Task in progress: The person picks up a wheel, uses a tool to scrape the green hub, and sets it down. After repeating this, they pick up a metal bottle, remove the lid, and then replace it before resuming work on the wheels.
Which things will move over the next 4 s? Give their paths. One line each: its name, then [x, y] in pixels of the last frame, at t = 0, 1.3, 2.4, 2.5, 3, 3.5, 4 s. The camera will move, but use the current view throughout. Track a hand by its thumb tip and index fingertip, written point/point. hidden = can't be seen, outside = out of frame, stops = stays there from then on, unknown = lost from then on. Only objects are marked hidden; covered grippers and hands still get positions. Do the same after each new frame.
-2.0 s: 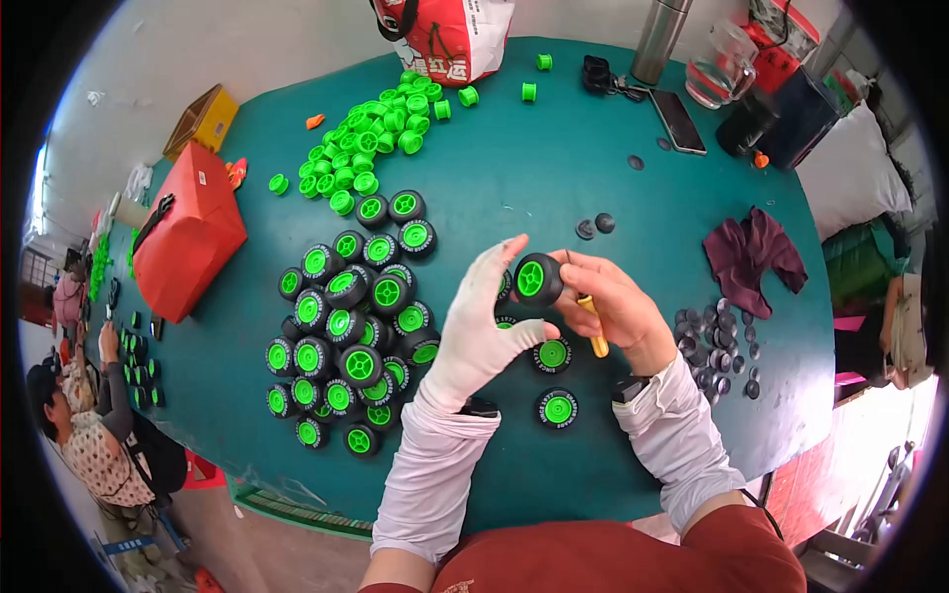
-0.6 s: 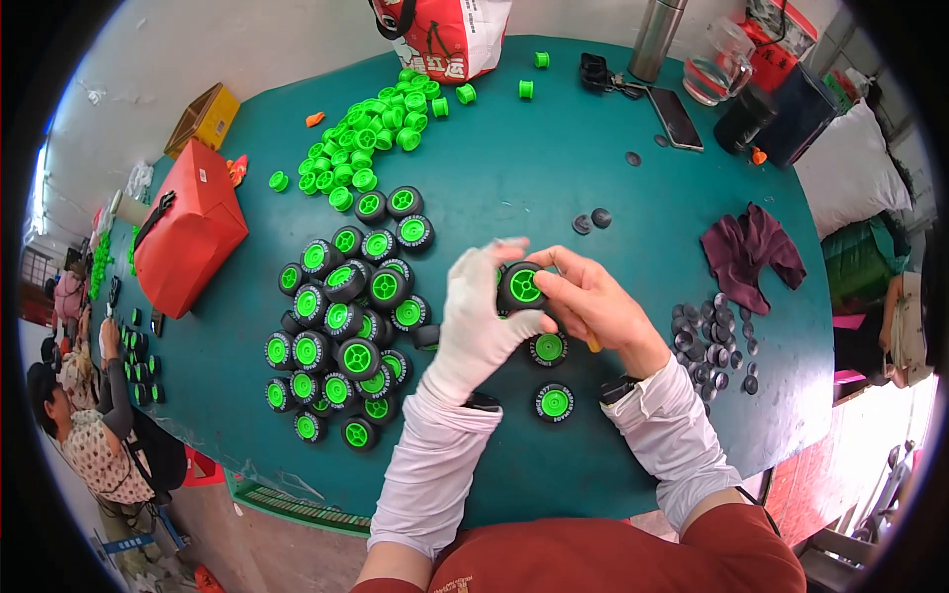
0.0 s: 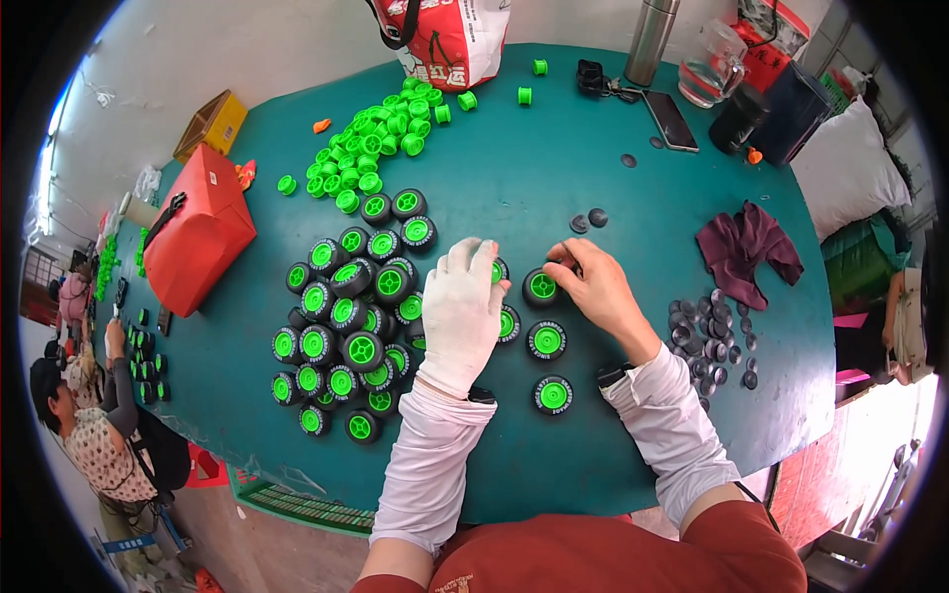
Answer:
black wheel with green hub: [541, 286] [543, 253] stops
black wheel with green hub: [553, 394] [534, 326] [514, 326] [516, 327] [522, 336] [526, 334] [537, 335]
left hand: [495, 283]/[490, 249] [505, 300]/[546, 305] [470, 299]/[519, 295] [477, 302]/[519, 292] [567, 360]/[532, 303] [564, 364]/[535, 300] [572, 357]/[541, 300]
right hand: [548, 268]/[559, 261] [539, 349]/[541, 295] [545, 316]/[548, 304] [544, 317]/[547, 306] [544, 324]/[542, 341] [549, 317]/[547, 341] [541, 325]/[522, 310]

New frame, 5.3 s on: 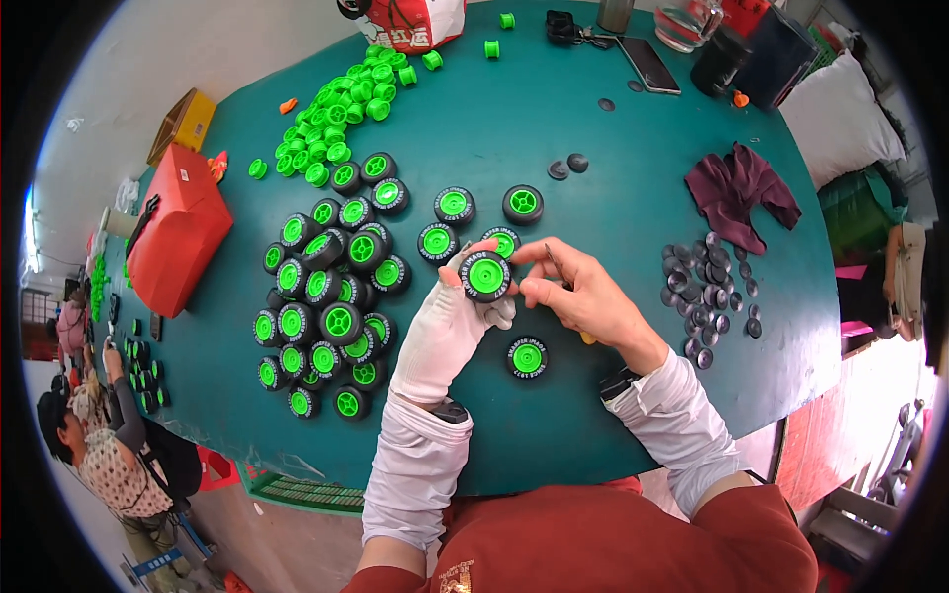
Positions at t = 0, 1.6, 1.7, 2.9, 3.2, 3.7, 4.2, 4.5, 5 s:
yellow-handled scraping tool: [580, 320] hidden hidden hidden hidden [544, 274] [550, 260] [536, 276] [548, 271]
black wheel with green hub: [485, 276] [501, 280] [500, 280] [510, 298] [509, 300] [495, 293] [483, 293] [497, 304] [468, 287]
left hand: [441, 265]/[497, 248] [519, 302]/[489, 249] [525, 307]/[485, 247] [515, 290]/[502, 275] [540, 316]/[514, 262] [534, 315]/[499, 260] [540, 317]/[491, 262] [548, 335]/[506, 267] [505, 301]/[482, 254]
right hand: [522, 287]/[518, 265] [533, 270]/[533, 266] [541, 260]/[539, 261] [518, 287]/[516, 284] [527, 285]/[523, 298] [522, 277]/[520, 289] [539, 264]/[528, 277] [511, 290]/[516, 306] [526, 275]/[520, 296]

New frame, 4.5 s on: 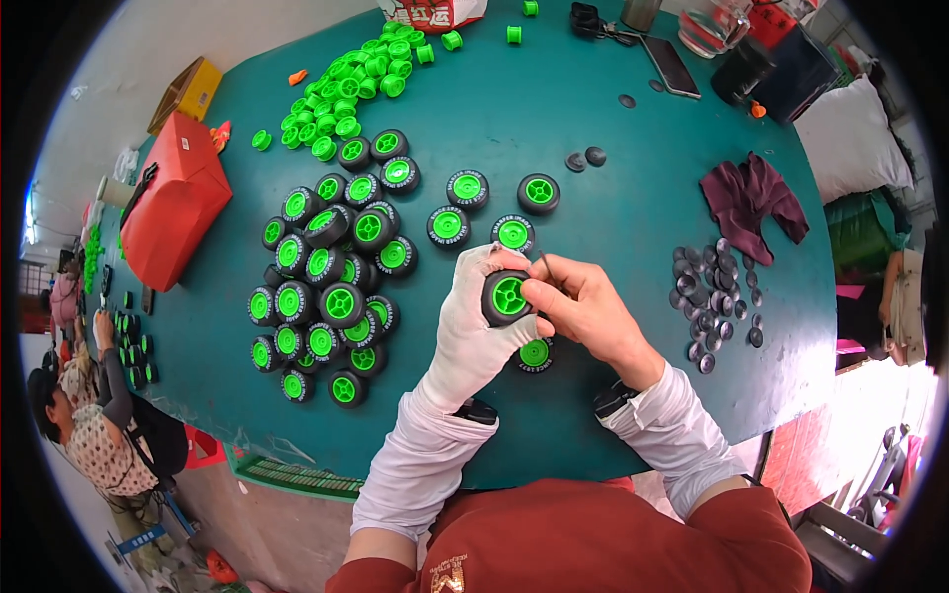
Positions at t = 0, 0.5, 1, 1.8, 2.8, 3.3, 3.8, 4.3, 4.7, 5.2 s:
yellow-handled scraping tool: [549, 270] [561, 265] [570, 261] [565, 260] [565, 258] [564, 259] [532, 242] [541, 295] [536, 306] [537, 257]
black wheel with green hub: [507, 296] [479, 277] [472, 273] [456, 299] [453, 290] [459, 300] [498, 302] [506, 317] stops
black wheel with green hub: [513, 234] [513, 234] [513, 234] [513, 234] [513, 234] [513, 234] [509, 234] [483, 266] [476, 287] [460, 284]
left hand: [558, 331]/[518, 258] [518, 294]/[494, 243] [413, 248]/[476, 231] [412, 245]/[475, 264] [400, 247]/[470, 251] [424, 249]/[472, 274] [527, 303]/[494, 274] [528, 300]/[474, 223] [522, 294]/[487, 244] [497, 290]/[474, 254]
right hand: [522, 283]/[525, 298] [538, 267]/[530, 289] [548, 262]/[539, 280] [546, 263]/[537, 280] [546, 261]/[539, 280] [545, 262]/[538, 280] [523, 259]/[531, 217] [513, 239]/[503, 271] [510, 252]/[508, 302] [509, 250]/[503, 270]

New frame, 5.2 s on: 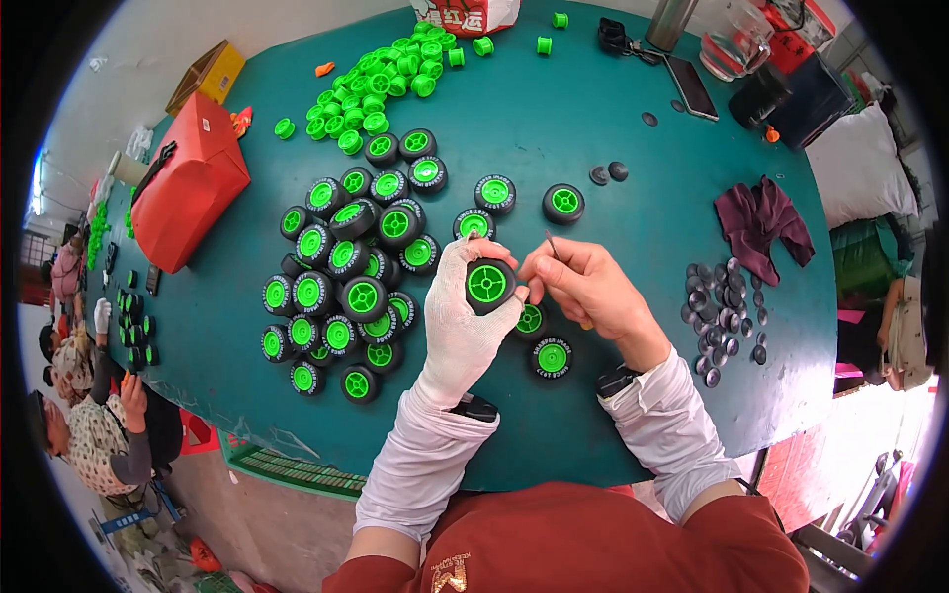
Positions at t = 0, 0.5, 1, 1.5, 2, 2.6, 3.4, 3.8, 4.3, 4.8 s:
yellow-handled scraping tool: [560, 264] [555, 265] [553, 260] [556, 263] [551, 266] [563, 259] [559, 266] [596, 205] [559, 281] [551, 281]
black wheel with green hub: [562, 203] [562, 203] [562, 203] [562, 203] [562, 203] [562, 203] [562, 203] [562, 203] [503, 253] [491, 278]
black wheel with green hub: [489, 285] [520, 288] [518, 285] [498, 277] [504, 282] [507, 271] [506, 285] [497, 277] hidden hidden
left hand: [520, 294]/[501, 257] [547, 320]/[522, 256] [545, 322]/[526, 253] [503, 308]/[501, 242] [546, 310]/[517, 247] [550, 305]/[509, 233] [553, 310]/[518, 247] [521, 289]/[500, 249] [541, 297]/[481, 214] [526, 288]/[498, 244]
right hand: [535, 256]/[526, 275] [534, 252]/[524, 277] [535, 267]/[520, 290] [539, 256]/[521, 279] [531, 273]/[524, 292] [541, 256]/[524, 274] [533, 266]/[525, 289] [565, 222]/[589, 194] [528, 238]/[499, 256] [519, 265]/[510, 273]

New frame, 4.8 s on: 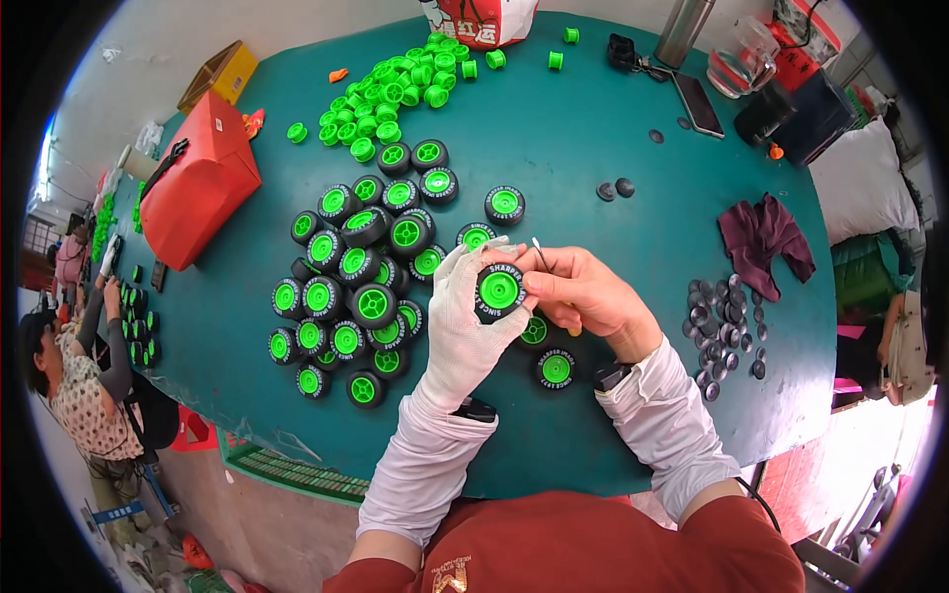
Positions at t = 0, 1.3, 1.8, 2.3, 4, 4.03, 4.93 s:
yellow-handled scraping tool: [558, 294] [543, 267] [545, 270] [547, 272] [582, 233] [581, 230] [587, 217]
black wheel with green hub: [500, 289] [512, 277] [509, 278] [503, 278] [568, 269] stops
left hand: [533, 300]/[507, 257] [550, 309]/[493, 226] [555, 314]/[508, 238] [552, 307]/[507, 238] [464, 263]/[462, 234] [466, 264]/[462, 231] [472, 195]/[525, 181]
right hand: [527, 278]/[517, 285] [517, 267]/[509, 273] [517, 257]/[507, 281] [523, 259]/[512, 276] [564, 242]/[587, 235] [564, 241]/[585, 234] [565, 223]/[573, 229]

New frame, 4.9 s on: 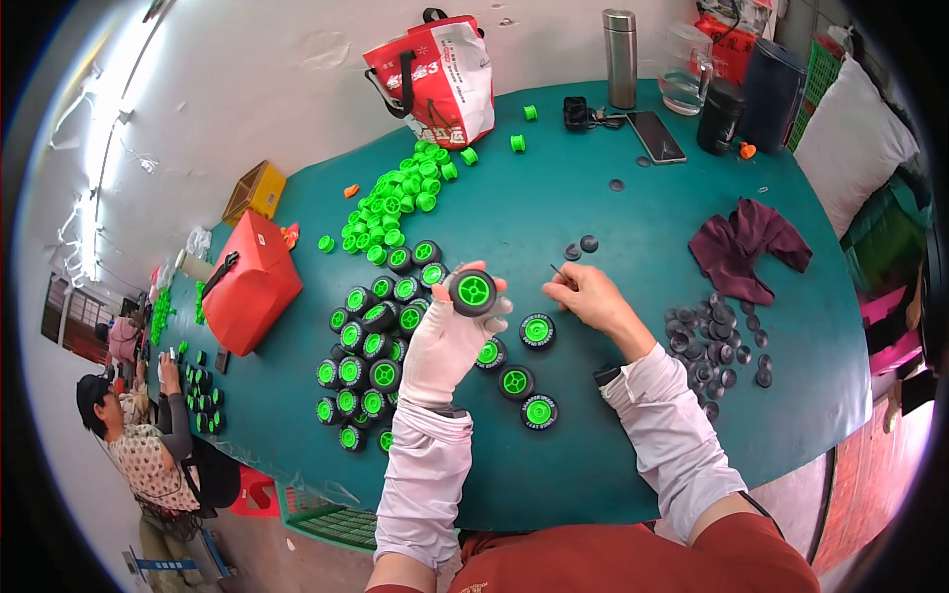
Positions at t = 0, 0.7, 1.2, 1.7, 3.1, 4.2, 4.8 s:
yellow-handled scraping tool: [564, 277] [563, 271] [562, 265] [554, 287] [506, 280] [502, 278] [553, 267]
black wheel with green hub: [473, 291] [560, 285] stops
black wheel with green hub: hidden [469, 317] [468, 277] [502, 281] [468, 293] [466, 300] [539, 270]
black wheel with green hub: [380, 316] [380, 316] [380, 316] [380, 316] [380, 316] [380, 316] [416, 300]
left hand: [434, 285]/[481, 264] [462, 334]/[465, 297] [477, 295]/[477, 262] [450, 258]/[506, 251] [420, 257]/[478, 268] [413, 263]/[480, 275] [402, 288]/[373, 279]
right hand: [543, 287]/[555, 290] [566, 307]/[564, 267] [541, 290]/[546, 252] [517, 314]/[515, 255] [478, 327]/[478, 269] [482, 328]/[473, 262] [540, 290]/[545, 250]

